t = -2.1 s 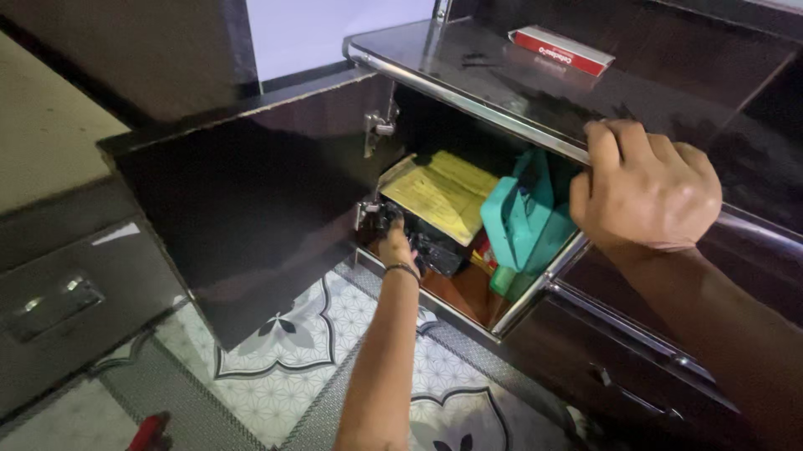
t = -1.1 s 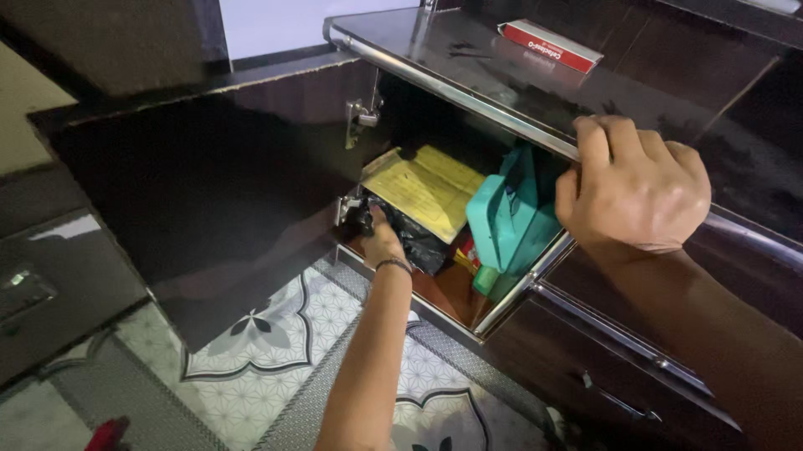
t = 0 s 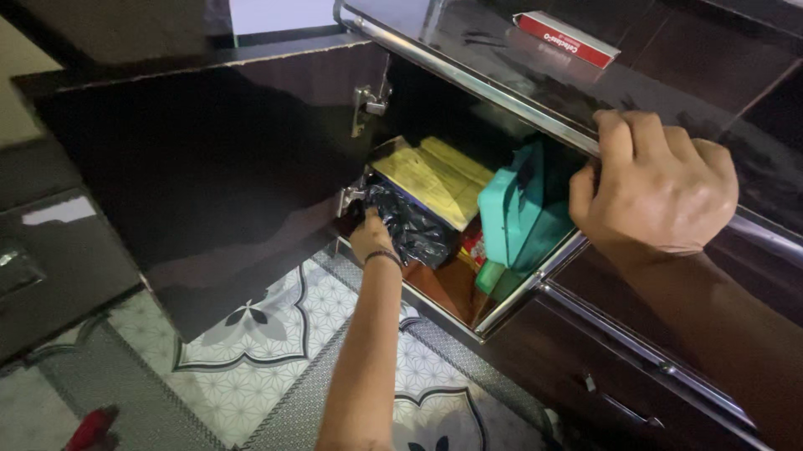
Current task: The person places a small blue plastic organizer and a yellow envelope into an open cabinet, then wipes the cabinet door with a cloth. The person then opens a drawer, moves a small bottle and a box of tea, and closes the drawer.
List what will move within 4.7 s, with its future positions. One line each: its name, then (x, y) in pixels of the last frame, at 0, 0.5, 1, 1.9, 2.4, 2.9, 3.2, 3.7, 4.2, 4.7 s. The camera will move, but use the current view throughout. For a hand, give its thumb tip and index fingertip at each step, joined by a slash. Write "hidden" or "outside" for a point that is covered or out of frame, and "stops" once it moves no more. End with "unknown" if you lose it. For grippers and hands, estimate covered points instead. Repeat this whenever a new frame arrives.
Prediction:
left hand: (370, 206)/(381, 219) (371, 214)/(365, 231) (400, 228)/(362, 222) (478, 287)/(438, 258) (487, 297)/(438, 254) (494, 287)/(457, 226) (494, 283)/(450, 233) (500, 279)/(459, 225) (478, 272)/(440, 212) (409, 225)/(379, 141)
right hand: (598, 156)/(609, 120) (594, 156)/(607, 122) (607, 155)/(610, 116) (608, 151)/(616, 110) (609, 159)/(613, 114) (616, 159)/(620, 116) (617, 158)/(621, 114) (619, 161)/(620, 117) (617, 163)/(623, 119) (616, 177)/(629, 125)

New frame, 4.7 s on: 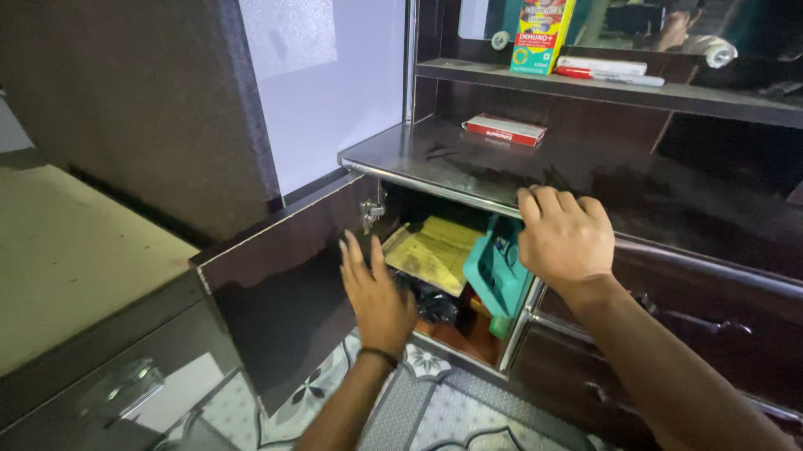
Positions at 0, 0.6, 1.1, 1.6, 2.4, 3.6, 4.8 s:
dark brown cabinet door: (291, 288) (291, 288) (291, 288) (312, 291) (286, 287) (288, 256) (274, 272)
grey cloth: hidden hidden hidden hidden (375, 242) (252, 284) (284, 295)
left hand: (407, 287)/(372, 235) (312, 273)/(300, 218) (301, 283)/(300, 203) (278, 258)/(285, 201) (267, 240)/(278, 217) (250, 212)/(227, 180) (261, 225)/(259, 230)
right hand: (532, 225)/(526, 193) (520, 243)/(522, 190) (502, 347)/(502, 275) outside (384, 296)/(391, 248) (284, 352)/(239, 320) (294, 346)/(284, 300)

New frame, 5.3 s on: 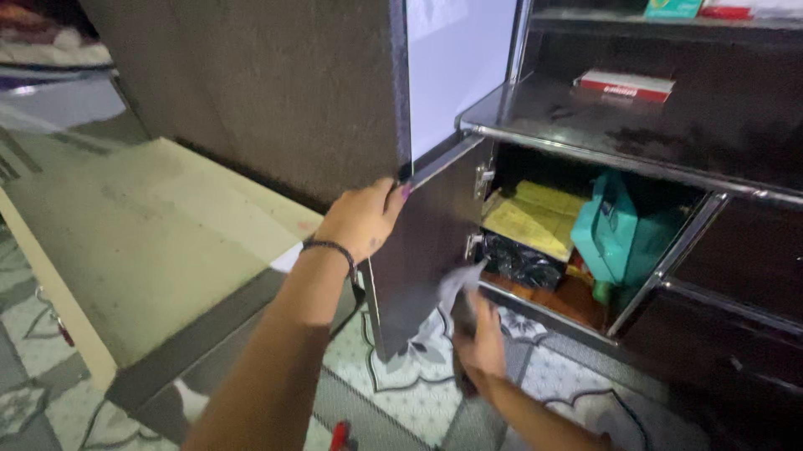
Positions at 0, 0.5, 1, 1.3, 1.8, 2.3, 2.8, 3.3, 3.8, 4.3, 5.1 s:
dark brown cabinet door: (424, 251) (420, 241) (417, 253) (400, 257) (422, 233) (423, 236) (423, 236) (429, 238) (421, 232) (425, 247) (468, 282)
grey cloth: (460, 301) (444, 289) (431, 188) (446, 169) (456, 270) (429, 195) (443, 276) (422, 216) (396, 324) (453, 345) (563, 423)
left hand: (402, 186)/(389, 194) (399, 187)/(388, 194) (401, 176)/(397, 196) (402, 171)/(396, 191) (409, 176)/(398, 196) (401, 170)/(393, 199) (408, 177)/(399, 195) (414, 179)/(401, 195) (404, 172)/(393, 190) (424, 178)/(402, 195) (488, 254)/(469, 187)
right hand: (456, 315)/(468, 275) (434, 296)/(449, 267) (410, 237)/(440, 203) (428, 201)/(450, 170) (459, 260)/(450, 254) (398, 228)/(414, 204) (443, 268)/(447, 258) (368, 267)/(396, 233) (355, 345)/(389, 315) (444, 363)/(460, 321) (630, 431)/(585, 391)

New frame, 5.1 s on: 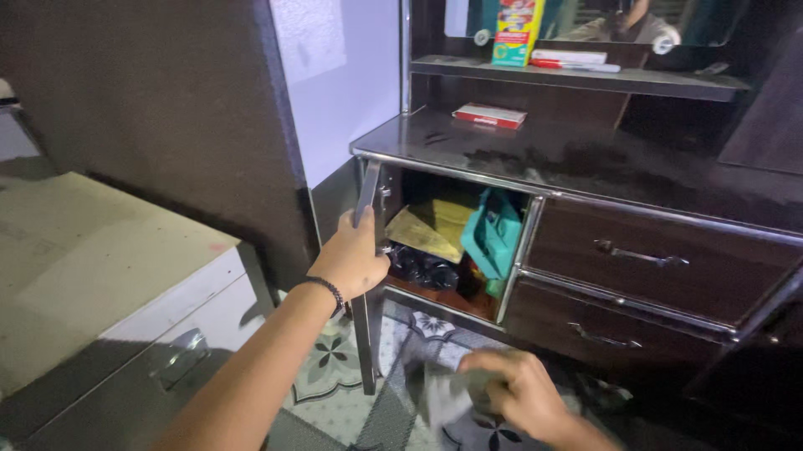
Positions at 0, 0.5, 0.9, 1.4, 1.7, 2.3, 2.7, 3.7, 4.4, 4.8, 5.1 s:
dark brown cabinet door: (370, 286) (409, 278) (443, 253) (449, 235) stops
grey cloth: (442, 391) (535, 345) (586, 331) (604, 305) (606, 300) (613, 292) (501, 229) (458, 203) (487, 299) (451, 210) (432, 341)
left hand: (378, 258)/(361, 204) (456, 254)/(418, 211) (511, 246)/(497, 201) (514, 269)/(491, 222) (531, 262)/(500, 225) (551, 253)/(500, 224) (532, 245)/(469, 240) (511, 233)/(467, 201) (460, 327)/(486, 288) (462, 256)/(455, 211) (426, 329)/(429, 317)
right hand: (492, 390)/(456, 362) (475, 367)/(426, 314) (511, 329)/(496, 297) (540, 311)/(535, 294) (544, 302)/(545, 290) (546, 296)/(551, 273) (531, 243)/(542, 221) (546, 181)/(555, 162) (542, 185)/(552, 166) stops

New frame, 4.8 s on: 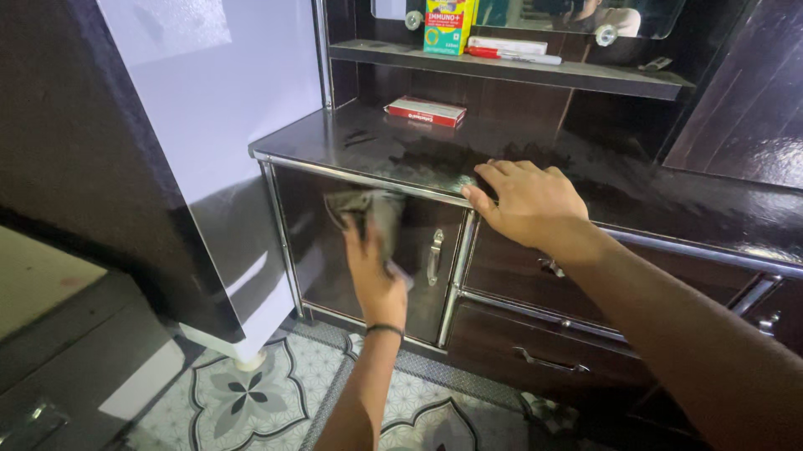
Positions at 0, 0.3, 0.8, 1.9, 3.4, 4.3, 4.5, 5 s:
grey cloth: (371, 220) (363, 366) (362, 260) (350, 216) (302, 186) (428, 274) (421, 307) (457, 313)
left hand: (387, 273)/(375, 222) (356, 354)/(360, 338) (353, 272)/(336, 227) (331, 241)/(350, 198) (336, 238)/(301, 186) (437, 316)/(426, 269) (437, 343)/(421, 296) (463, 343)/(468, 312)
right hand: (468, 191)/(481, 167) (466, 192)/(478, 167) (465, 187)/(478, 163) (465, 193)/(479, 166) (455, 188)/(476, 168) (459, 187)/(483, 174) (458, 186)/(483, 176) (455, 193)/(486, 183)

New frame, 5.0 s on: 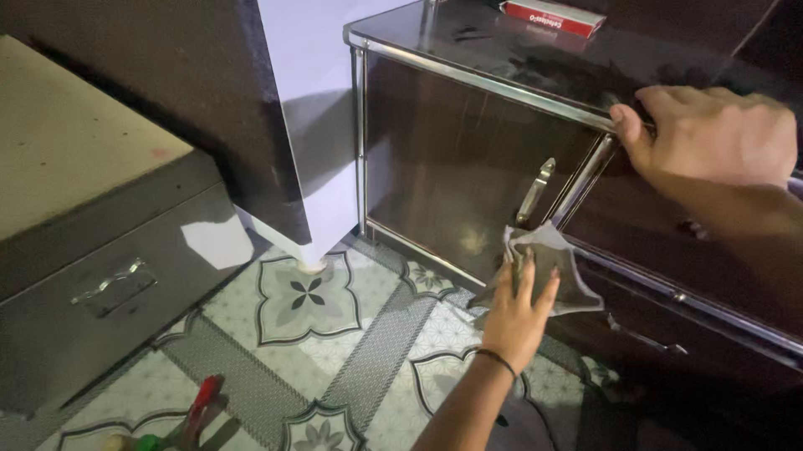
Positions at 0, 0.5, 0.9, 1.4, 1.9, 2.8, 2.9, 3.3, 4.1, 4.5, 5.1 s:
grey cloth: (542, 271) (561, 270) (527, 303) (605, 327) (587, 334) (488, 191) (503, 193) (489, 238) (510, 251) (503, 240) (507, 240)
left hand: (540, 304)/(557, 271) (572, 308)/(580, 268) (525, 328)/(555, 297) (612, 388)/(650, 362) (605, 371)/(651, 356) (489, 239)/(481, 183) (518, 245)/(514, 190) (500, 295)/(506, 237) (498, 296)/(515, 236) (486, 279)/(518, 223) (486, 290)/(523, 225)
right hand: (617, 115)/(660, 110) (621, 114)/(662, 107) (620, 108)/(665, 107) (624, 107)/(666, 111) (627, 108)/(667, 113) (629, 113)/(668, 123) (628, 110)/(670, 122) (627, 111)/(668, 120) (637, 138)/(668, 111) (676, 243)/(693, 165) outside

